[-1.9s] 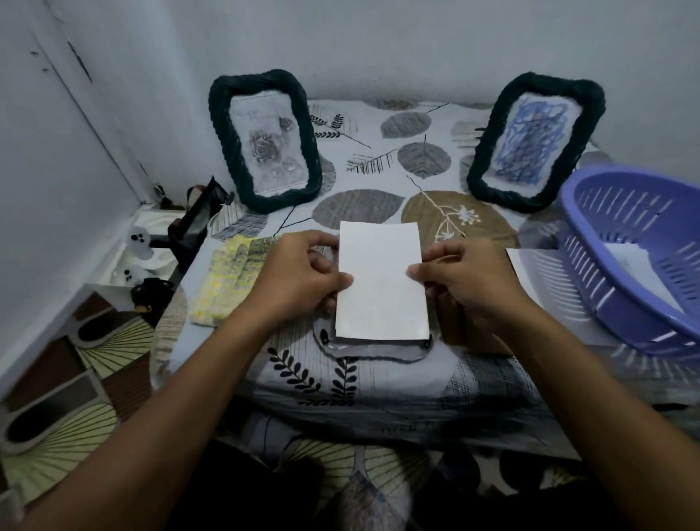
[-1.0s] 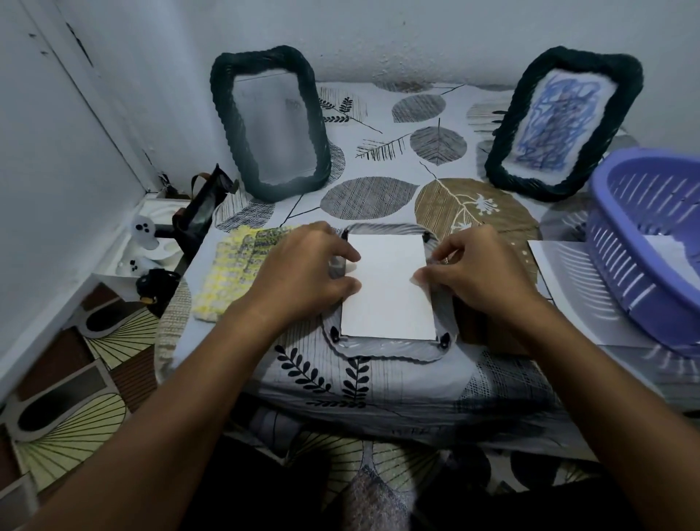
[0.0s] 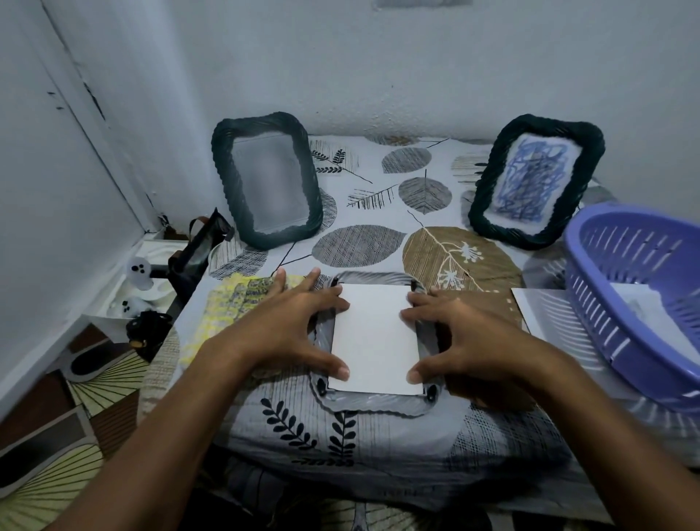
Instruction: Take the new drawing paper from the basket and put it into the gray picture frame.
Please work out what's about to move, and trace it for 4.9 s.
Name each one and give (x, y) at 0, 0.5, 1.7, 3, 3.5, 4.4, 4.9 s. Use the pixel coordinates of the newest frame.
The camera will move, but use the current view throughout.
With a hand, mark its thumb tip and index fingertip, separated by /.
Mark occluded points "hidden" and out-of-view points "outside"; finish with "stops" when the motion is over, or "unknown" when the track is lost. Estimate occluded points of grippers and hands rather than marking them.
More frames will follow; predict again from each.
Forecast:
drawing paper with leaf print and white back: (375, 338) (375, 336) (376, 337) (385, 325) stops
brown cardboard back panel: (481, 345) (481, 345) (481, 345) (481, 345) (483, 346) (494, 305) (452, 274)
left hand: (351, 375)/(354, 298) (350, 374)/(354, 295) (347, 379)/(351, 298) (497, 375)/(473, 296) (495, 419)/(487, 349) (493, 296)/(476, 262) (418, 277)/(415, 251)
right hand: (405, 379)/(396, 303) (405, 378)/(396, 304) (406, 378)/(394, 301) (472, 348)/(507, 340) (503, 340)/(513, 351) (507, 312)/(512, 297) (475, 292)/(487, 278)

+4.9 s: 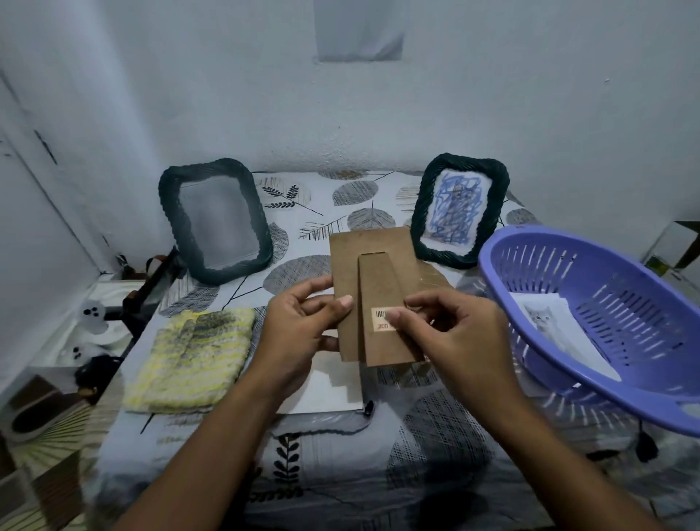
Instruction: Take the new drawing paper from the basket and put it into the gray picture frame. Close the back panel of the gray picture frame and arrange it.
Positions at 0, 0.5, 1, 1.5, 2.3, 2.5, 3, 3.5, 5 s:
brown cardboard back panel: (378, 297) (324, 327) (321, 347) (320, 356) (321, 359) stops
left hand: (348, 302)/(345, 279) (285, 330)/(293, 316) (281, 355)/(277, 346) (281, 359)/(276, 351) (280, 363)/(278, 361) (277, 363)/(279, 362) (284, 358)/(284, 352) (291, 393)/(295, 332) (292, 399)/(299, 335)
right hand: (390, 312)/(401, 299) (350, 325)/(350, 316) (353, 347)/(355, 338) (351, 353)/(354, 347) (354, 354)/(354, 352) (353, 353)/(353, 350) (347, 352)/(351, 346) (352, 354)/(353, 321) (347, 376)/(344, 336)

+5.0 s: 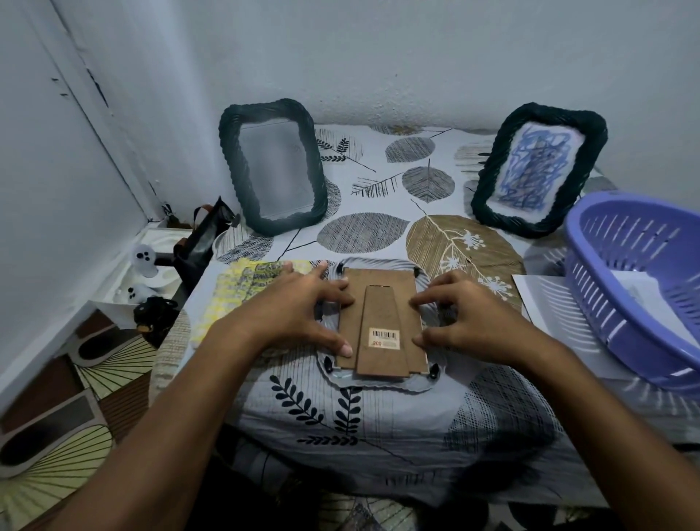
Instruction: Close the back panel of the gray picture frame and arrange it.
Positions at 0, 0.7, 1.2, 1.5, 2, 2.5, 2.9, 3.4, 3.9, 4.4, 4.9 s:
left hand: (352, 354)/(357, 292) (350, 352)/(354, 292) (356, 310)/(348, 275) (338, 269)/(346, 260) (339, 271)/(348, 264) (342, 272)/(347, 265) (346, 271)/(347, 265) (344, 269)/(348, 264) (344, 268)/(346, 263) (345, 267)/(347, 263) (348, 268)/(352, 259)
right hand: (409, 337)/(405, 297) (408, 339)/(406, 297) (420, 303)/(416, 277) (431, 265)/(418, 254) (420, 275)/(411, 263) (417, 275)/(411, 266) (415, 273)/(410, 266) (417, 271)/(410, 264) (415, 269)/(410, 266) (416, 270)/(411, 266) (423, 271)/(417, 271)

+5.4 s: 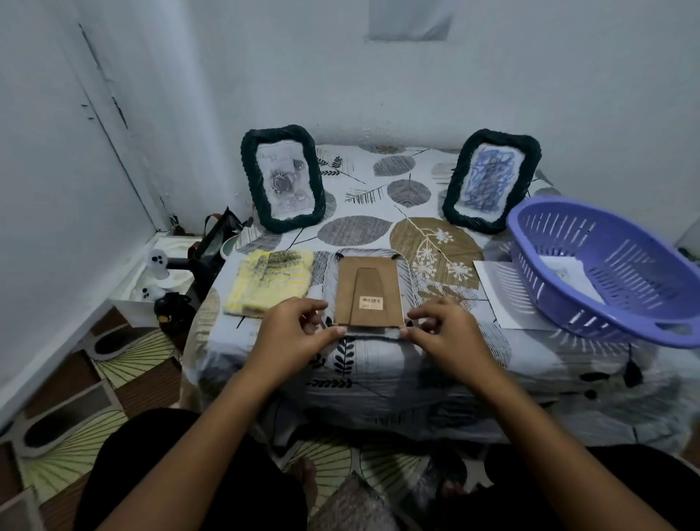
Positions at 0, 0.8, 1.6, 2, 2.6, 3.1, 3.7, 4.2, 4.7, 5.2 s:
left hand: (344, 328)/(329, 303) (346, 334)/(330, 312) (348, 333)/(336, 311) (347, 333)/(335, 314) (346, 332)/(336, 314) (346, 333)/(337, 314) (400, 276)/(391, 279) (382, 272)/(361, 260) (405, 254)/(384, 266) (402, 254)/(391, 266)
right hand: (400, 328)/(406, 312) (394, 334)/(408, 313) (395, 334)/(400, 311) (395, 334)/(401, 315) (397, 333)/(402, 316) (397, 333)/(401, 317) (435, 287)/(428, 280) (423, 290)/(418, 277) (424, 277)/(411, 272) (435, 244)/(404, 254)

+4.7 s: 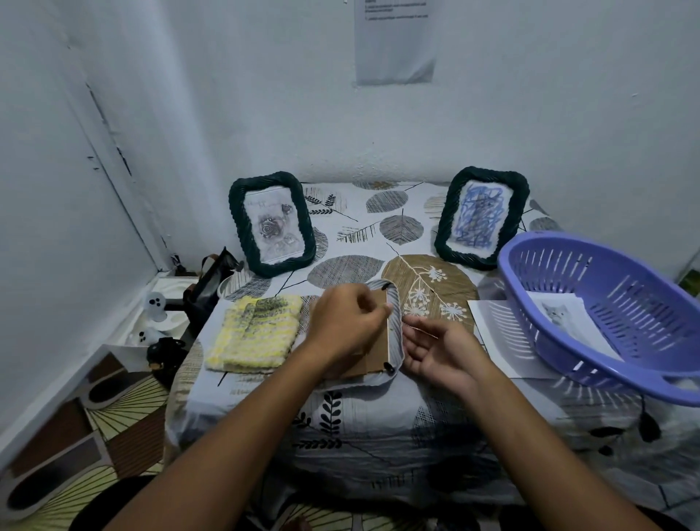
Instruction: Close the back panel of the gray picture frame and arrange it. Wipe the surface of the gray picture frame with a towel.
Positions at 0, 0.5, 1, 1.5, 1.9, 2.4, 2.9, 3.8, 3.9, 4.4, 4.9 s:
drawing paper with leaf print and white back: hidden hidden (374, 293) (372, 315) (377, 324) (376, 333) (375, 334) (367, 333) stops
gray picture frame: (355, 334) (353, 332) (370, 293) (372, 319) (378, 330) (378, 338) (376, 338) (369, 337) stops
yellow striped towel: (256, 333) (256, 333) (256, 333) (256, 333) (256, 333) (256, 333) (256, 333) (258, 333) (257, 334) (262, 327) (416, 256)
left hand: (391, 302)/(370, 316) (388, 302)/(375, 317) (342, 270)/(350, 288) (331, 300)/(335, 319) (339, 327)/(336, 340) (358, 338)/(341, 324) (371, 391)/(353, 313) (261, 339)/(232, 312) (253, 343)/(227, 319) (260, 337)/(250, 319) (336, 324)/(323, 285)
right hand: (414, 325)/(400, 320) (421, 292)/(390, 303) (414, 297)/(418, 280) (417, 315)/(414, 306) (418, 318)/(416, 312) (410, 325)/(414, 311) (394, 386)/(412, 315) (287, 325)/(290, 312) (283, 323)/(290, 312) (259, 325)/(263, 302) (421, 249)/(417, 237)

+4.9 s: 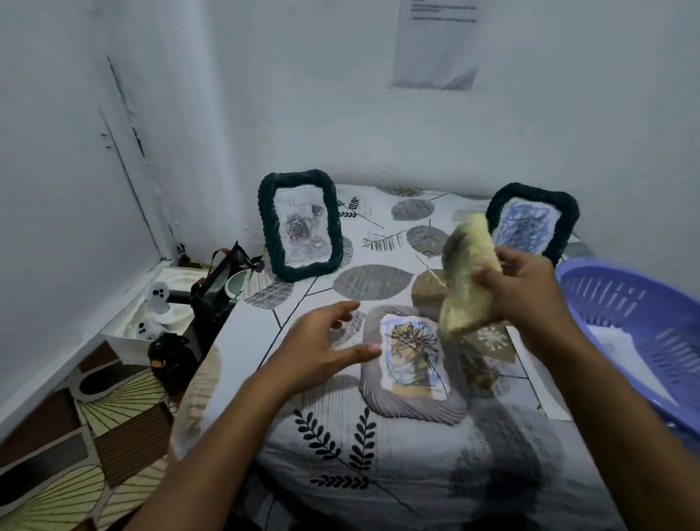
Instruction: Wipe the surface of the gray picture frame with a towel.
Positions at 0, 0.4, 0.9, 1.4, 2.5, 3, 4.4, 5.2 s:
yellow striped towel: (468, 277) (433, 313) (422, 314) (422, 323) (451, 377) (455, 358) (415, 341) (450, 372)
left hand: (380, 347)/(360, 298) (402, 395)/(378, 318) (397, 409)/(377, 319) (394, 409)/(379, 320) (396, 412)/(380, 320) (395, 410)/(380, 320) (393, 411)/(375, 322) (393, 411)/(373, 320)
right hand: (475, 269)/(469, 256) (428, 311)/(430, 296) (395, 325)/(388, 303) (388, 344)/(379, 320) (437, 398)/(416, 379) (447, 379)/(428, 357) (393, 356)/(383, 353) (452, 385)/(432, 370)

